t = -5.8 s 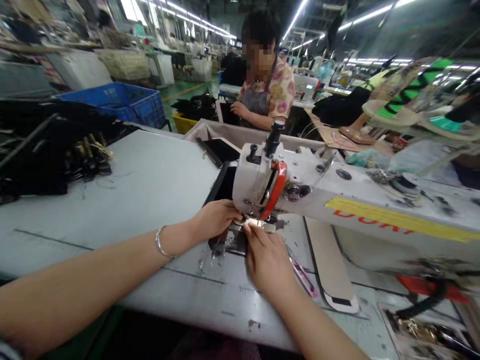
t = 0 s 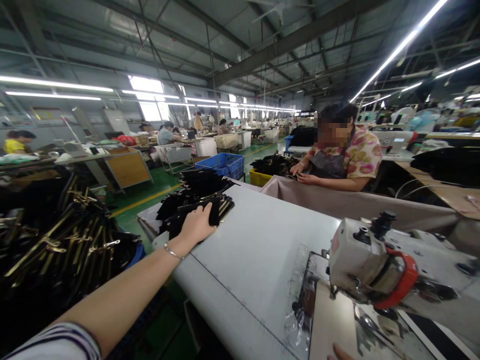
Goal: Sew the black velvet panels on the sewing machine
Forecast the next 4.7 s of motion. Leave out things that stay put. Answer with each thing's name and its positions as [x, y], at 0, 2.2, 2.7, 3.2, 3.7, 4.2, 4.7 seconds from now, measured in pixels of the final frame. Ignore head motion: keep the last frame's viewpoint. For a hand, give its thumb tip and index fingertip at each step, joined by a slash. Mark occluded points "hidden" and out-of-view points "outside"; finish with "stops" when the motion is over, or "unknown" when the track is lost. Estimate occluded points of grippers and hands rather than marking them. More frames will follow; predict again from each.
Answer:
bunch of black velvet panels: [199, 212] [241, 226] [235, 215] [231, 215] stops
black velvet zipper panel: hidden hidden [225, 202] [234, 234] [248, 285] [278, 349] [292, 358]
left hand: [217, 227]/[214, 203] [211, 217]/[227, 214] [228, 223]/[231, 208] unknown

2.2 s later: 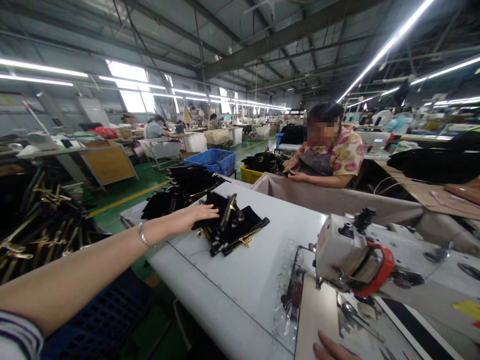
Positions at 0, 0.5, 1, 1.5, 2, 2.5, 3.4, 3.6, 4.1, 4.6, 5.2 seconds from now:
beige strip with black center: hidden hidden outside outside outside outside outside outside [330, 357] [324, 324] [323, 291]
bunch of black velvet panels: [231, 224] [226, 213] [221, 213] stops
black velvet zipper panel: hidden [215, 199] [224, 232] [238, 281] [268, 341] [281, 347] [284, 350] [285, 345] [291, 314] [292, 295] [294, 261]
left hand: [200, 216]/[217, 212] [218, 221]/[221, 205] unknown

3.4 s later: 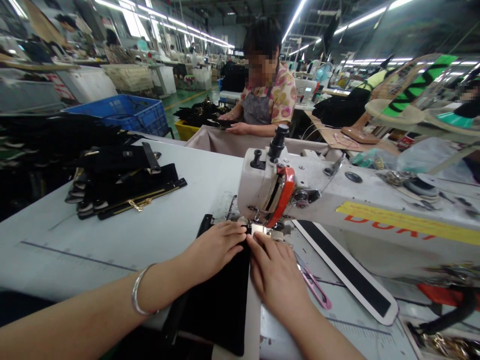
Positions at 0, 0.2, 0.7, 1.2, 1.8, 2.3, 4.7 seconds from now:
beige strip with black center: [253, 295] [254, 291] [252, 281] [249, 258] [252, 231] [251, 227] hidden
beige strip with black center: [343, 267] [343, 267] [343, 267] [343, 267] [343, 267] [343, 267] [251, 297]
black velvet zipper panel: [214, 295] [216, 290] [220, 262] [222, 245] [225, 213] [227, 197] hidden
left hand: [243, 247]/[249, 238] [243, 244]/[249, 236] [228, 337]/[250, 305] [223, 308]/[242, 303] [235, 259]/[246, 259] [241, 231]/[250, 234] [239, 255]/[250, 245]

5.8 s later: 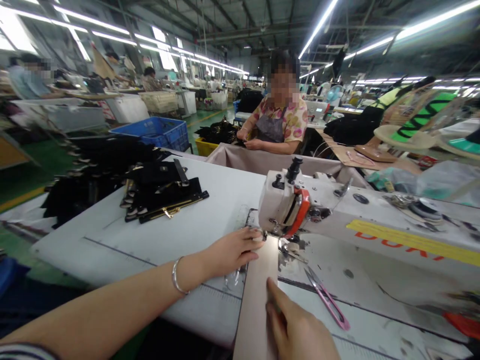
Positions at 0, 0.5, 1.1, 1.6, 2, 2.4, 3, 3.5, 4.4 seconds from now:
beige strip with black center: [257, 298] [258, 284] [258, 293] [257, 303] [258, 302] [266, 305] [268, 303] [268, 301] [266, 270]
black velvet zipper panel: [156, 173] [159, 172] [172, 169] [213, 239] [216, 265] [228, 300] [233, 296] [235, 291] [241, 256]
left hand: [256, 255]/[265, 244] [172, 180]/[171, 172] [175, 227]/[168, 235] [215, 218]/[209, 197] [223, 225]/[227, 215] [258, 242]/[259, 243] [258, 234]/[260, 235] [254, 259]/[264, 247] [236, 313]/[256, 313]
right hand: [276, 307]/[269, 282] [269, 284]/[268, 283] [271, 279]/[263, 267] [272, 270]/[261, 249] [272, 272]/[260, 250] [272, 271]/[263, 245] [272, 270]/[264, 243] [272, 269]/[264, 247] [273, 269]/[265, 247]

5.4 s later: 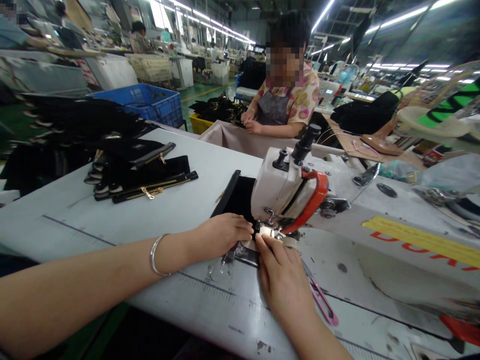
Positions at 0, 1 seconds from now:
left hand: [245, 241]/[253, 242] [245, 221]/[255, 229]

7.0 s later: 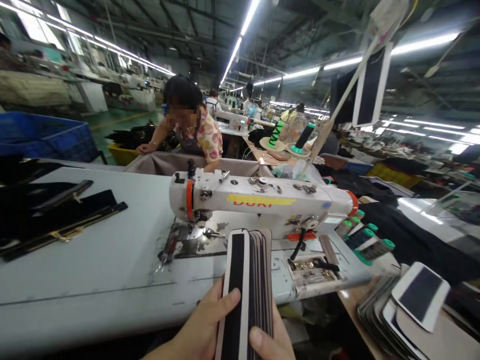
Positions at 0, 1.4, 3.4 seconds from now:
stack of beige strips: [246, 295] [225, 296] [258, 235]
left hand: [241, 290]/[246, 270] [212, 281]/[235, 284] [234, 232]/[231, 239]
right hand: [262, 329]/[250, 282] [233, 310]/[240, 285] [266, 279]/[266, 260]

